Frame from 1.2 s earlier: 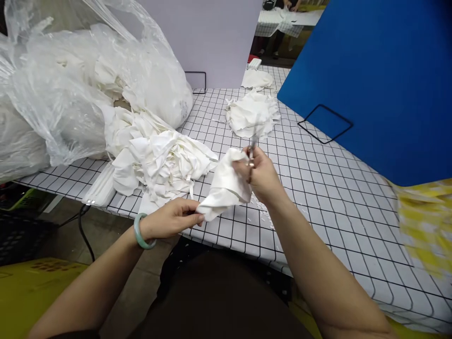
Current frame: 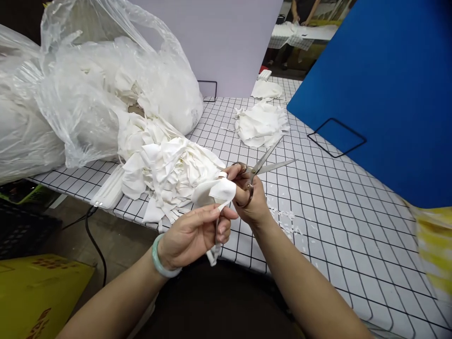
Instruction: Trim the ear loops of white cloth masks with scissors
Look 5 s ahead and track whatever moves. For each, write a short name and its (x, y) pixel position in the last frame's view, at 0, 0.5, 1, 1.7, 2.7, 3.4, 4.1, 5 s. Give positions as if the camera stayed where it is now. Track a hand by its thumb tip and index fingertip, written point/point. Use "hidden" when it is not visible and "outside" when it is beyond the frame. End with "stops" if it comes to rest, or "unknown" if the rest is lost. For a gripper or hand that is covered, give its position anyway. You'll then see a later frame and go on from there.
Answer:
metal scissors: (253, 172) (252, 194) (250, 230) (254, 241) (282, 255) (269, 234) (282, 122) (243, 176)
white cloth mask: (215, 193) (223, 195) (228, 200) (228, 202) (244, 206) (231, 212) (267, 112) hidden
left hand: (221, 210)/(236, 218) (234, 213)/(241, 224) (239, 219)/(242, 232) (245, 232)/(249, 243) (286, 246)/(292, 260) (228, 215)/(229, 217) (257, 164)/(263, 151) (214, 183)/(216, 182)
right hand: (221, 182)/(229, 182) (222, 206)/(230, 205) (236, 246)/(248, 237) (241, 257)/(265, 262) (270, 259)/(295, 279) (248, 246)/(258, 221) (270, 129)/(278, 129) (230, 173)/(239, 171)

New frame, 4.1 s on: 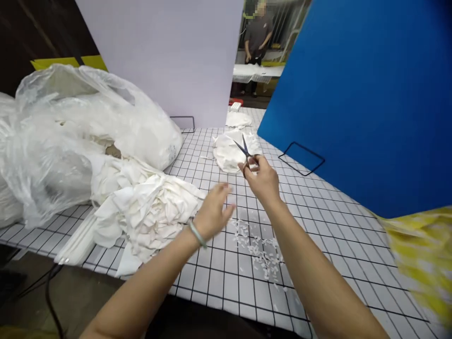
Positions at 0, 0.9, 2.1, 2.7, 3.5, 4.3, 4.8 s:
metal scissors: (247, 156) (219, 212) (225, 222) (236, 248) (246, 281) (248, 284) (267, 288)
white cloth mask: hidden (190, 202) (208, 268) (215, 285) (217, 270) (215, 258) (221, 254)
left hand: (231, 198)/(234, 185) (189, 225)/(192, 223) (189, 257)/(191, 265) (206, 247)/(214, 262) (232, 269)/(235, 291) (236, 277)/(247, 294) (262, 276)/(268, 296)
right hand: (238, 163)/(246, 162) (206, 210)/(215, 205) (210, 239)/(216, 235) (216, 263)/(221, 255) (230, 302)/(253, 302) (233, 303)/(264, 311) (253, 296)/(285, 315)

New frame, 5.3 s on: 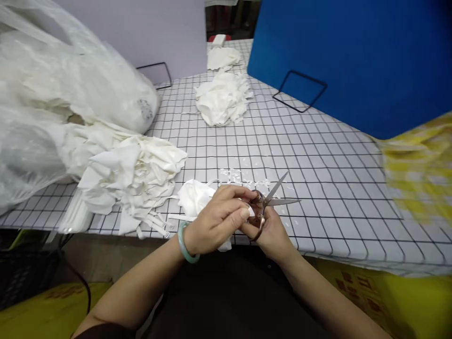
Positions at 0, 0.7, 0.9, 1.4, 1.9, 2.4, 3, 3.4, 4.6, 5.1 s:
metal scissors: (266, 202) (220, 238) (228, 247) (191, 185) (206, 197) (198, 168) (187, 166) (184, 171) (216, 205) (222, 215)
white cloth mask: (198, 200) (206, 222) (205, 221) (186, 222) (185, 206) (170, 217) (177, 211) (183, 213) (196, 217) (201, 216)
left hand: (245, 208)/(255, 218) (217, 181)/(218, 178) (211, 168)/(211, 171) (129, 158)/(129, 155) (166, 191)/(165, 195) (155, 192)/(151, 198) (161, 204)/(167, 214) (178, 206)/(181, 223) (194, 196)/(205, 206) (205, 206)/(209, 222)
right hand: (231, 216)/(239, 203) (196, 255)/(206, 245) (210, 258)/(207, 239) (185, 194)/(189, 192) (192, 208)/(193, 206) (178, 183)/(185, 181) (168, 183)/(178, 177) (169, 189)/(177, 181) (204, 227)/(219, 220) (210, 234)/(235, 233)

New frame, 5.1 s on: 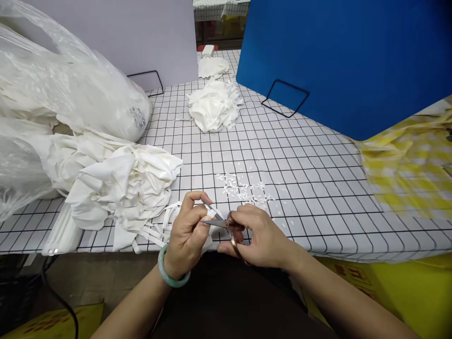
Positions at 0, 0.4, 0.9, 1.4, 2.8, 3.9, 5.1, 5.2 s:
metal scissors: (225, 223) (225, 225) (246, 230) (263, 235) (161, 156) (175, 178) (189, 178) (202, 176)
white cloth mask: (205, 226) (208, 226) (193, 220) (208, 229) (194, 98) hidden hidden hidden
white cloth mask: hidden hidden hidden hidden (138, 167) (142, 180) (159, 194) (164, 191)
left hand: (209, 215)/(214, 231) (211, 219)/(220, 234) (239, 220)/(244, 234) (204, 217)/(205, 216) (153, 194)/(159, 193) (146, 199)/(127, 193) (159, 223)/(159, 213) (167, 227)/(173, 222)
right hand: (215, 243)/(239, 240) (215, 244)/(243, 244) (234, 245)/(263, 251) (239, 242)/(245, 219) (151, 167)/(160, 163) (169, 191)/(176, 177) (170, 207)/(178, 190) (181, 202)/(190, 187)

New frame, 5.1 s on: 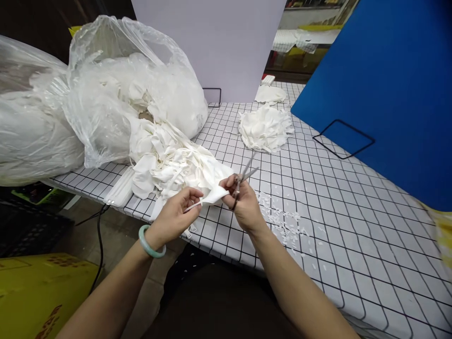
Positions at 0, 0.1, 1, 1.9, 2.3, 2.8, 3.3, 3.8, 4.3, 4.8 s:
metal scissors: (240, 179) (254, 180) (259, 210) (252, 226) (251, 231) (254, 236) (254, 234) (283, 246) (298, 231) (258, 220)
white cloth mask: (210, 184) (216, 183) (221, 185) (223, 182) (224, 182) (229, 183) (231, 182) (239, 193) (232, 202) (234, 198)
left hand: (205, 207)/(204, 199) (211, 212)/(214, 211) (234, 214)/(238, 221) (232, 208)/(241, 225) (241, 218)/(246, 233) (244, 223)/(249, 237) (246, 224)/(253, 238) (279, 231)/(281, 244) (252, 218)/(262, 220) (238, 209)/(223, 219)
right hand: (216, 197)/(226, 186) (228, 196)/(238, 187) (238, 207)/(245, 207) (230, 225)/(234, 226) (239, 246)/(255, 249) (240, 249)/(263, 254) (241, 245)/(266, 256) (272, 250)/(292, 273) (265, 229)/(270, 230) (232, 224)/(242, 211)

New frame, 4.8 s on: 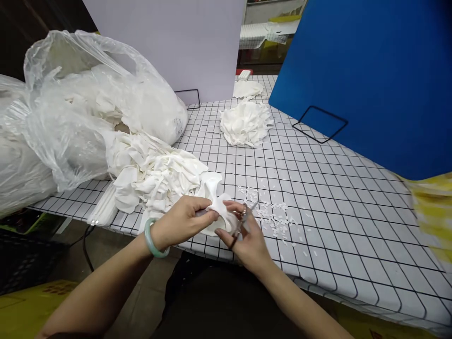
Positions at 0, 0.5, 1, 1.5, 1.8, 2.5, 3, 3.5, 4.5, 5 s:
metal scissors: (242, 220) (224, 211) (229, 180) (242, 216) (242, 232) (244, 234) (266, 240) (232, 236) (192, 159) (243, 219)
white cloth mask: (215, 202) (210, 202) (215, 213) (222, 228) (208, 213) (207, 212) (209, 211) (216, 220) (242, 121) (242, 121)
white cloth mask: hidden hidden hidden hidden hidden hidden hidden hidden (180, 170) (217, 213)
left hand: (218, 214)/(205, 226) (206, 207)/(211, 224) (207, 213)/(212, 225) (217, 207)/(227, 219) (225, 220)/(235, 230) (232, 224)/(240, 237) (261, 228)/(267, 241) (204, 235)/(209, 211) (202, 201)/(211, 201) (189, 192)/(203, 190)
right hand: (217, 229)/(227, 213) (207, 215)/(211, 208) (208, 199)/(213, 194) (225, 227)/(229, 222) (229, 250)/(253, 253) (231, 248)/(259, 257) (254, 246)/(280, 266) (231, 247)/(231, 232) (189, 167)/(193, 163) (224, 226)/(236, 227)

